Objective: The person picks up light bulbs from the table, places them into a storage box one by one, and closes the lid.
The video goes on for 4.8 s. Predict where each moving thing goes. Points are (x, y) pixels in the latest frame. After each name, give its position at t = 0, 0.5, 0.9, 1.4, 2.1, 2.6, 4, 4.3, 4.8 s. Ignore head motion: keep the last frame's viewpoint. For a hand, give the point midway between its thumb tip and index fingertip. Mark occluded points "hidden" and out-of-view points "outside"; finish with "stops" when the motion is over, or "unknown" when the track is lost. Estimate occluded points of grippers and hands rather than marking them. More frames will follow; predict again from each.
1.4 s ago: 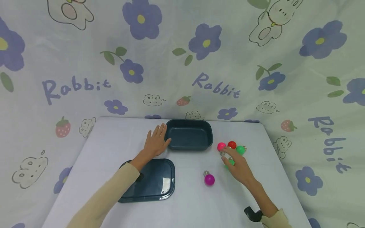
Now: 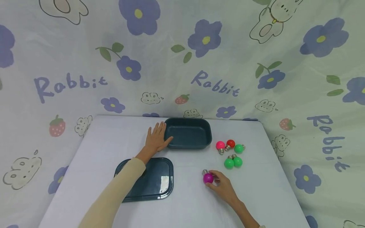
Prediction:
purple light bulb: (208, 178) (208, 172) (206, 158) (199, 145) (188, 132) (180, 131) (175, 133) stops
right hand: (202, 179) (202, 174) (200, 161) (194, 147) (183, 133) (176, 131) (171, 132) (173, 130) (186, 130)

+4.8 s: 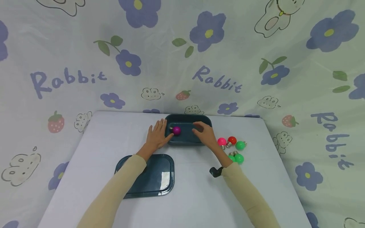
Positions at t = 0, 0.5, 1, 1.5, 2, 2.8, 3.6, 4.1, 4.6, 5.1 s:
pink light bulb: (222, 142) (222, 142) (222, 142) (222, 143) (218, 145) (220, 141) (209, 132) (197, 128) (190, 126) (186, 126)
right hand: (187, 127) (205, 135) (217, 142) (218, 143) (214, 145) (216, 142) (205, 133) (193, 128) (185, 126) (181, 126)

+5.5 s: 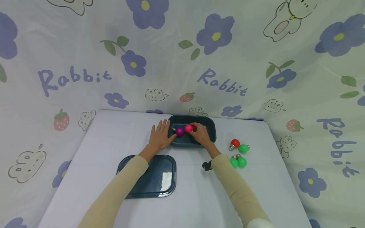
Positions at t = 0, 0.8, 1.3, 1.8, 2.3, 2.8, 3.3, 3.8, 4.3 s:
pink light bulb: (189, 129) (188, 131) (188, 131) (188, 131) (188, 131) (186, 139) stops
right hand: (184, 128) (183, 130) (183, 130) (183, 130) (183, 129) (188, 129) (209, 138) (231, 150) (238, 158)

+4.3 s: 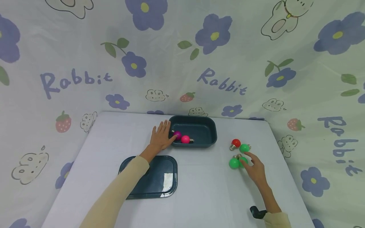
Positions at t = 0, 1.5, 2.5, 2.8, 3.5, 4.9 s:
green light bulb: (243, 162) (243, 160) (231, 139) (220, 134) (199, 129) (192, 132)
right hand: (238, 157) (240, 160) (227, 141) (215, 135) (193, 129) (185, 132)

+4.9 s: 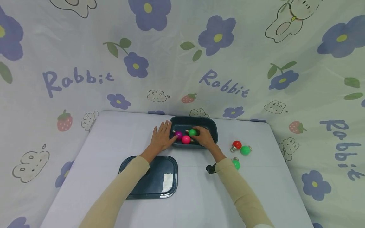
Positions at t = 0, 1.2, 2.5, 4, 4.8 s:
green light bulb: (236, 164) (236, 164) (236, 164) (235, 166) (231, 152)
right hand: (186, 133) (186, 133) (205, 140) (230, 162) (223, 150)

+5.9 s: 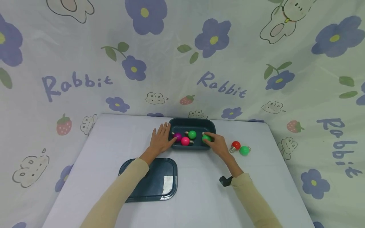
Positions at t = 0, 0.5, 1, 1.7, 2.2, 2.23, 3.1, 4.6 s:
right hand: (198, 137) (194, 138) (192, 139) (192, 139) (192, 139) (192, 139) (201, 136) (241, 149)

